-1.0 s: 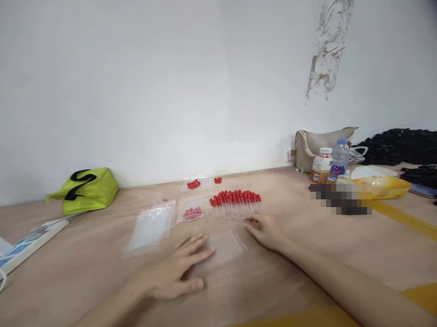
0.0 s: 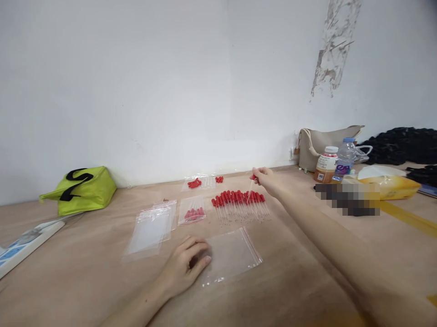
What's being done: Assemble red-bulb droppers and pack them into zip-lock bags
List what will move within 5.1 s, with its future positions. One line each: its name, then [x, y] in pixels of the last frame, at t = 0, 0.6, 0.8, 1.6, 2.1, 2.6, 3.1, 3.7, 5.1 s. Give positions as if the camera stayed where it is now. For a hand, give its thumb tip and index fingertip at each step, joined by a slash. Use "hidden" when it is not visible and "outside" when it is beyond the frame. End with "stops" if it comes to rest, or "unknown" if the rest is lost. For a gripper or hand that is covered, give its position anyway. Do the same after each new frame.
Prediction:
clear zip-lock bag: [230, 255] [233, 252] [235, 246] stops
red-bulb dropper: [253, 183] [266, 224] [258, 230] [236, 251] stops
red-bulb dropper: hidden hidden hidden hidden hidden [252, 197] [269, 223] [255, 235] [232, 244]
left hand: [209, 259]/[214, 250] [213, 269]/[219, 248] [216, 265]/[221, 243] [217, 265]/[224, 245] [213, 259]/[222, 246] [213, 262]/[222, 249] [213, 260]/[222, 249] [213, 261]/[221, 247] [214, 263]/[226, 251]
right hand: [252, 170]/[252, 178] [273, 205]/[274, 211] [268, 214]/[270, 217] [250, 242]/[248, 242] [259, 208]/[257, 210] [245, 190]/[246, 191] [276, 199]/[277, 205] [266, 221]/[267, 222] [250, 191]/[251, 191]

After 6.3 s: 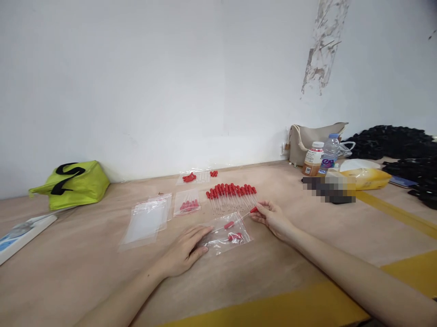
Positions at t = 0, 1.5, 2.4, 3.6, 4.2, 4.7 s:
red-bulb dropper: [246, 216] [222, 226] hidden hidden hidden hidden
red-bulb dropper: hidden [242, 194] [246, 215] [221, 224] hidden hidden
red-bulb dropper: hidden hidden hidden [246, 195] [252, 200] [253, 218]
right hand: [254, 204]/[259, 206] [240, 179]/[242, 185] [256, 204]/[260, 206] [243, 188]/[243, 188] [252, 182]/[252, 185] [257, 202]/[261, 206]

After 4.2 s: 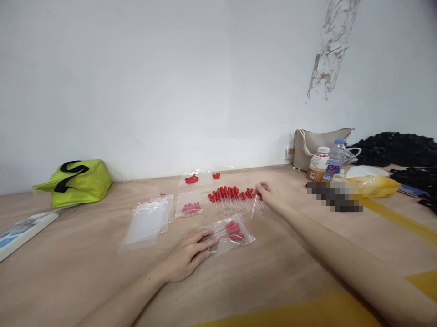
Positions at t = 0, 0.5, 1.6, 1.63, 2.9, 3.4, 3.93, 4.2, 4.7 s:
clear zip-lock bag: [228, 234] [231, 239] [236, 248] [236, 248] [276, 201] stops
clear zip-lock bag: hidden hidden hidden hidden [150, 219] [222, 240] stops
red-bulb dropper: [255, 203] [256, 223] [228, 233] [228, 233] hidden hidden hidden hidden hidden
red-bulb dropper: hidden hidden hidden hidden hidden [253, 196] [256, 190] [253, 217] [236, 233]
left hand: [208, 252]/[220, 239] [208, 252]/[220, 240] [211, 257]/[221, 238] [211, 258]/[221, 239] [152, 218]/[153, 220] [212, 266]/[219, 239] [209, 255]/[216, 236] stops
right hand: [256, 185]/[256, 189] [261, 206]/[264, 210] [244, 225]/[247, 224] [243, 226]/[247, 227] [274, 198]/[281, 199] [249, 189]/[249, 188] [258, 174]/[258, 181] [259, 197]/[262, 201] [247, 230]/[249, 226]

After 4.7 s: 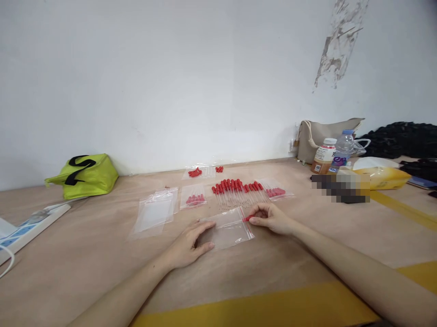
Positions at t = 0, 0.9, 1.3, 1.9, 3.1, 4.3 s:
red-bulb dropper: [240, 223] [229, 232] [229, 232] [229, 232] [229, 232] hidden
red-bulb dropper: hidden [260, 190] [265, 185] [244, 214] [229, 230] hidden
red-bulb dropper: hidden hidden hidden hidden [263, 194] [241, 219]
left hand: [213, 244]/[218, 224] [213, 242]/[219, 233] [213, 243]/[221, 232] [213, 243]/[220, 227] [213, 242]/[221, 228] [214, 242]/[220, 224]
right hand: [251, 220]/[252, 217] [255, 182]/[258, 183] [264, 172]/[265, 173] [253, 203]/[256, 205] [260, 190]/[265, 193] [248, 217]/[248, 212]

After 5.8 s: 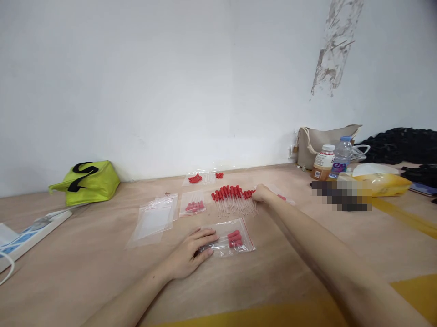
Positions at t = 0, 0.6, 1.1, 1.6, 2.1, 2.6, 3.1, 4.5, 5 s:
clear zip-lock bag: [229, 238] [230, 238] [228, 240] [227, 239] [229, 237] [229, 237] [229, 237] [247, 202] [275, 196]
red-bulb dropper: [255, 200] [257, 212] [239, 224] [226, 232] [224, 230] [224, 230] [224, 230] hidden hidden
red-bulb dropper: hidden hidden hidden hidden [256, 200] [261, 198] [243, 222] hidden hidden
left hand: [212, 251]/[221, 238] [212, 250]/[221, 238] [211, 250]/[217, 225] [211, 249]/[218, 227] [212, 250]/[221, 238] [212, 250]/[220, 234] [211, 250]/[219, 233] [203, 237]/[206, 218] [162, 221]/[152, 226]
right hand: [251, 196]/[250, 190] [254, 209]/[263, 202] [244, 220]/[249, 217] [236, 225]/[237, 226] [255, 200]/[256, 195] [258, 195]/[264, 183] [249, 213]/[252, 210] [266, 192]/[262, 195] [288, 191]/[290, 193]

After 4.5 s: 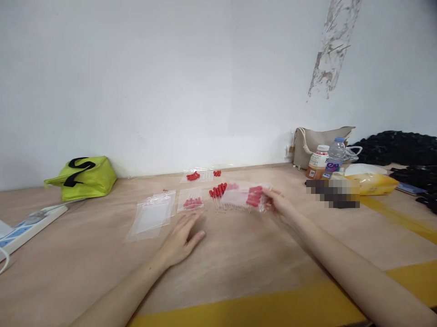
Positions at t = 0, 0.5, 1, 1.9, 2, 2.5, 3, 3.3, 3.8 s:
clear zip-lock bag: [244, 196] [270, 192] stops
clear zip-lock bag: hidden [153, 213] [179, 206] [202, 221] [205, 223] [220, 233] [221, 233] [222, 231] hidden
red-bulb dropper: hidden hidden hidden [240, 191] [241, 189] [256, 212] [244, 219] [236, 230] [232, 231]
left hand: [200, 231]/[203, 214] [159, 217]/[149, 222] [179, 218]/[183, 208] unknown
right hand: [262, 190]/[258, 193] [283, 189]/[284, 191] unknown

